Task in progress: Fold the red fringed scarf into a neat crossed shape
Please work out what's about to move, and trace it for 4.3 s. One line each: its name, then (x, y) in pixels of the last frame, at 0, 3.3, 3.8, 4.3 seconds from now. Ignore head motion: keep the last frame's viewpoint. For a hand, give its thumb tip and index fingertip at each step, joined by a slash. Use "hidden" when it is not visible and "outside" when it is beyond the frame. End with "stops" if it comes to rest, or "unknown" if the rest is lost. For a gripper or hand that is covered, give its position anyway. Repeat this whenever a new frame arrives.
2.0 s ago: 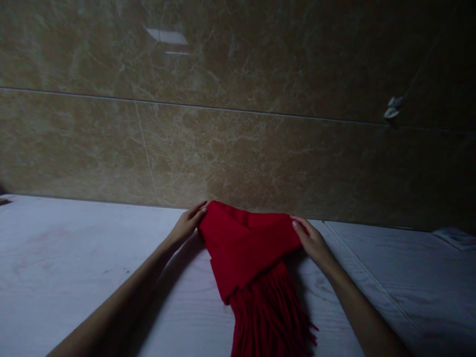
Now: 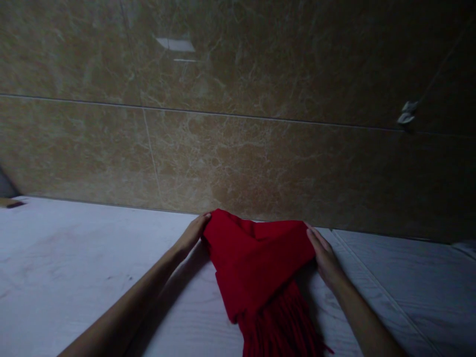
left hand: (213, 214)/(219, 213) (232, 218)/(229, 225) unknown

